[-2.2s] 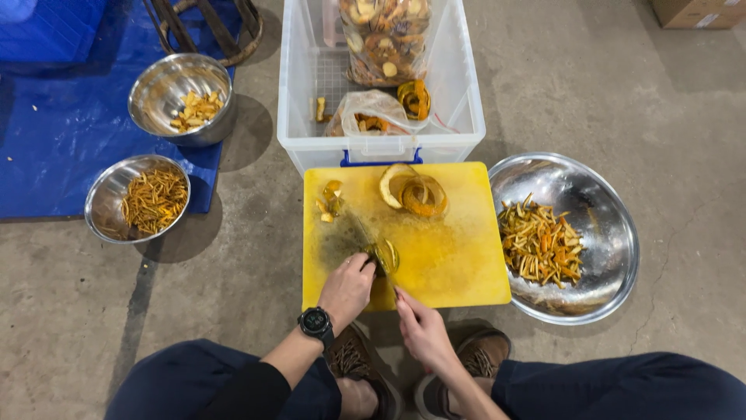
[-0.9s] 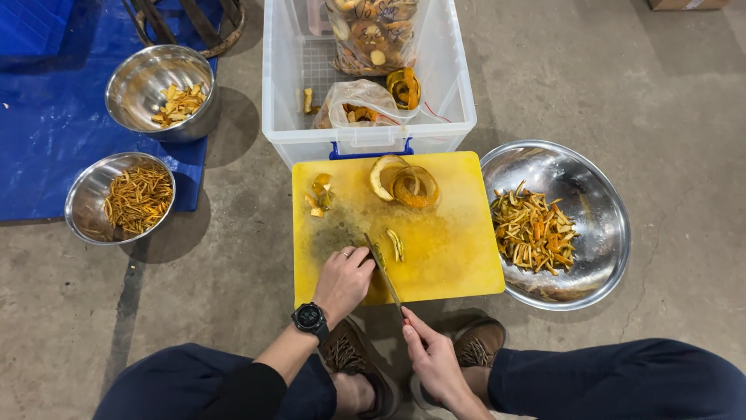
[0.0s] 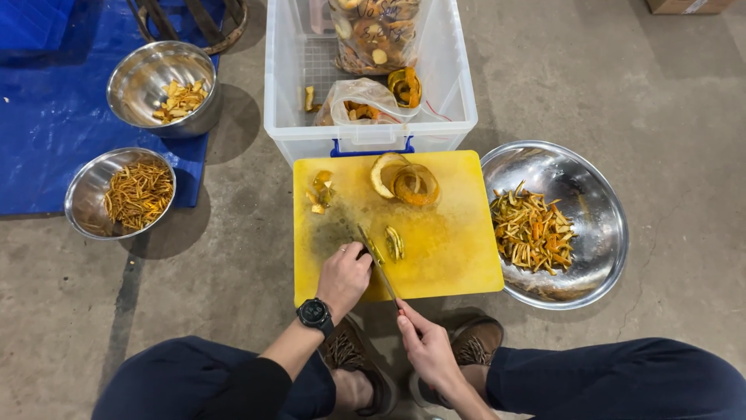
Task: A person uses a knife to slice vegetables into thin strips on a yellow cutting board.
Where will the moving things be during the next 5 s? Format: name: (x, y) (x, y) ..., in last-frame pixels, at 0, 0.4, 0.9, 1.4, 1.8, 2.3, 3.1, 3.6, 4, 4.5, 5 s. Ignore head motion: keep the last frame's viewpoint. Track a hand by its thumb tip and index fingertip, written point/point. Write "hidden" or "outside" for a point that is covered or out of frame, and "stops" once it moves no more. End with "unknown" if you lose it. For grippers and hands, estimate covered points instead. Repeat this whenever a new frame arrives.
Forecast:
red-handled knife: (389, 289) (393, 291) (402, 272) (390, 289) (397, 283) (402, 291) (380, 278) (381, 295) (387, 283) (383, 296) (402, 280)
left hand: (365, 262)/(364, 267) (368, 262)/(365, 261) (371, 258)/(368, 259) (369, 259)/(367, 262) (364, 254)/(363, 249) (357, 257)/(355, 248) (360, 255)/(361, 251) (360, 254)/(358, 264) (360, 254)/(364, 260) (361, 254)/(357, 266) (361, 254)/(365, 267)
right hand: (402, 318)/(397, 299) (404, 318)/(398, 300) (411, 293)/(405, 280) (401, 305)/(396, 289) (409, 308)/(403, 289) (409, 314)/(407, 296) (388, 296)/(381, 282) (390, 317)/(385, 298) (395, 300)/(392, 286) (394, 316)/(391, 300) (412, 300)/(404, 286)

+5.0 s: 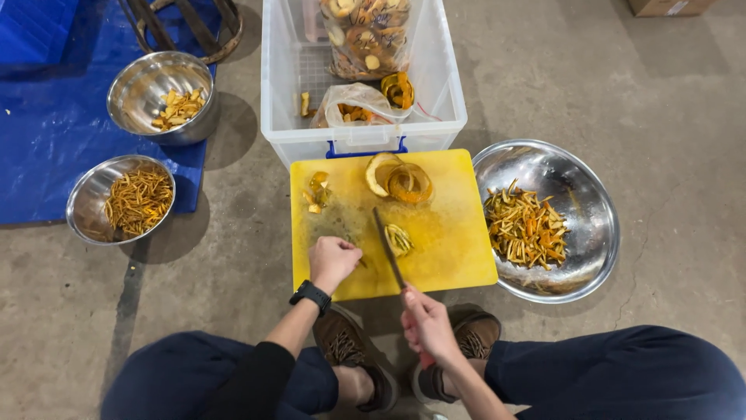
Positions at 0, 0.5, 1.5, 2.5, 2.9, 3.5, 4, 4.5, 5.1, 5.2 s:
red-handled knife: (397, 275) (383, 288) (430, 251) (417, 261) (410, 265) (434, 264) (391, 283) (386, 279) (413, 306) (414, 305)
long coiled citrus peel: (402, 181) (408, 180) (408, 179) (407, 195) (406, 203) (399, 200) (397, 231) (388, 251) (396, 252) (395, 251)
left hand: (358, 252)/(361, 263) (384, 182)/(382, 178) (376, 160)/(378, 163) (363, 217)/(366, 213) (365, 236)/(357, 231) (355, 197)/(356, 191) (343, 241)/(341, 238) (340, 242)/(334, 242) (383, 228)/(381, 227) (381, 224)/(384, 225)
right hand: (408, 294)/(400, 281) (400, 307)/(392, 296) (439, 267)/(433, 257) (428, 280)/(420, 264) (425, 283)/(412, 274) (447, 282)/(438, 268) (407, 300)/(397, 285) (403, 291)/(393, 278) (432, 324)/(418, 310) (435, 324)/(420, 313)

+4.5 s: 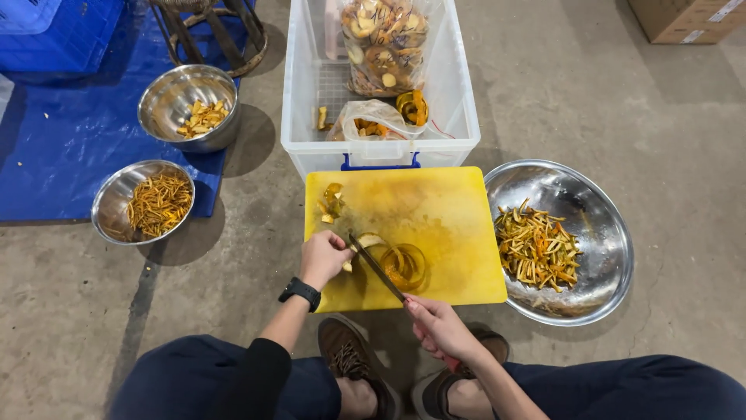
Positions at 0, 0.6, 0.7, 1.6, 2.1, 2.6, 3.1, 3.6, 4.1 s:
red-handled knife: (394, 291) (420, 319) (421, 318) (392, 282) (400, 285) (400, 271) (400, 283) (405, 296) (414, 291)
long coiled citrus peel: (397, 262) (405, 264) (404, 263) (397, 233) (397, 226) (404, 205) stops
short pale peel pieces: hidden hidden hidden (357, 249) (360, 246) (362, 248) (372, 247) (379, 253) (366, 240)
left hand: (350, 251)/(344, 251) (393, 239)/(391, 239) (392, 236)/(394, 236) (358, 244)/(359, 241) (366, 243)/(361, 249) (367, 247)/(357, 241) (374, 234)/(373, 250) (380, 251)/(380, 259) (373, 241)/(372, 238)
right hand: (411, 303)/(401, 290) (439, 338)/(425, 324) (442, 339)/(427, 327) (405, 304)/(401, 290) (410, 305)/(405, 293) (416, 284)/(405, 277) (410, 301)/(405, 290) (417, 315)/(411, 301) (426, 311)/(421, 298)

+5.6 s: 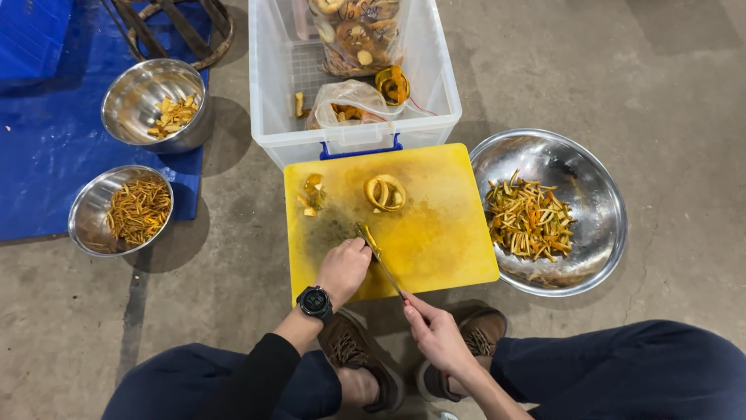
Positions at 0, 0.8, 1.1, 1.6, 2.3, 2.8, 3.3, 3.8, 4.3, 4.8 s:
red-handled knife: (395, 286) (396, 287) (397, 276) (393, 265) (391, 259) (394, 286) (380, 265) (398, 282) stops
right hand: (407, 307)/(401, 290) (409, 304)/(402, 288) (410, 290)/(401, 277) (402, 281)/(399, 269) (405, 277)/(396, 268) (407, 309)/(399, 294) (389, 284)/(387, 275) (411, 301)/(403, 286) (407, 300)/(399, 288) (413, 300)/(402, 293)

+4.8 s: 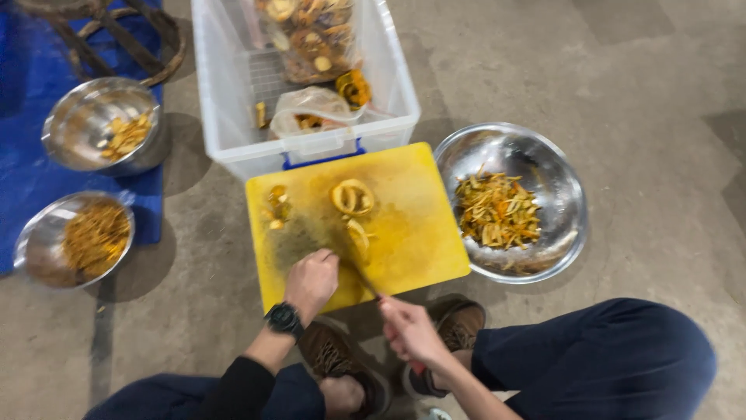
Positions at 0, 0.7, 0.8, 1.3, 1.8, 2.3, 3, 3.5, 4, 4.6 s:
red-handled knife: (368, 287) (384, 295) (390, 293) (505, 245) (425, 222) (422, 234) (433, 224) (400, 241) (404, 256) (414, 263)
long coiled citrus peel: (352, 197) (356, 198) (355, 199) (349, 208) (352, 206) (352, 206) (352, 179) (341, 231) (345, 231) (385, 206)
bunch of pale peel strips: (358, 239) (358, 239) (358, 239) (514, 212) hidden hidden hidden hidden hidden hidden
left hand: (331, 266)/(334, 268) (348, 215)/(350, 197) (344, 213)/(342, 205) (353, 240)/(347, 213) (272, 142)/(259, 131) (238, 164)/(231, 164) (340, 182)/(344, 186) (337, 229)/(330, 224) (326, 243)/(324, 230) (349, 226)/(355, 218)
right hand: (387, 303)/(376, 296) (401, 318)/(395, 301) (405, 310)/(395, 301) (507, 254)/(494, 256) (412, 246)/(425, 229) (379, 264)/(382, 260) (432, 239)/(431, 236) (408, 267)/(410, 265) (416, 277)/(417, 271) (427, 293)/(427, 288)

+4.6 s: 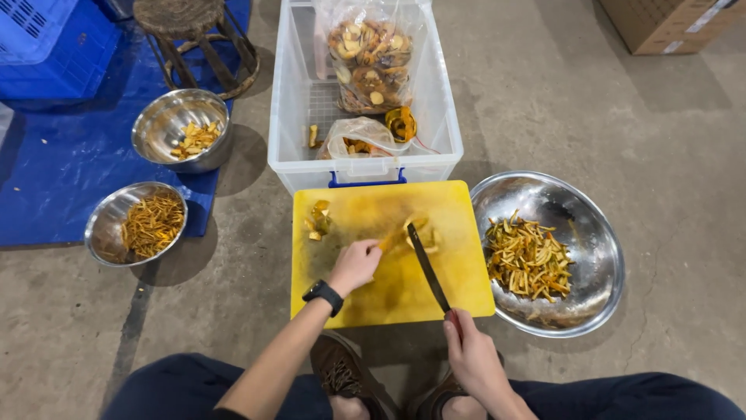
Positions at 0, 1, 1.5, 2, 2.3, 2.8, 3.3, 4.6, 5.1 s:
red-handled knife: (438, 294) (397, 304) (390, 305) (387, 307) (433, 327) (436, 317) (423, 303) stops
long coiled citrus peel: (417, 234) (407, 230) (410, 227) (416, 233) (418, 229) (416, 230) (412, 226) (399, 236) (401, 235)
left hand: (380, 248)/(386, 242) (351, 271)/(343, 283) (352, 273)/(345, 283) (361, 247)/(362, 248) (385, 250)/(386, 249) (388, 271)/(395, 250) (381, 274)/(381, 271) stops
right hand: (447, 325)/(448, 321) (409, 336)/(409, 298) (406, 347)/(399, 310) (408, 346)/(399, 310) (447, 371)/(446, 330) (445, 357)/(447, 318) (441, 345)/(434, 309) (445, 343)/(434, 307) (440, 339)/(431, 302)

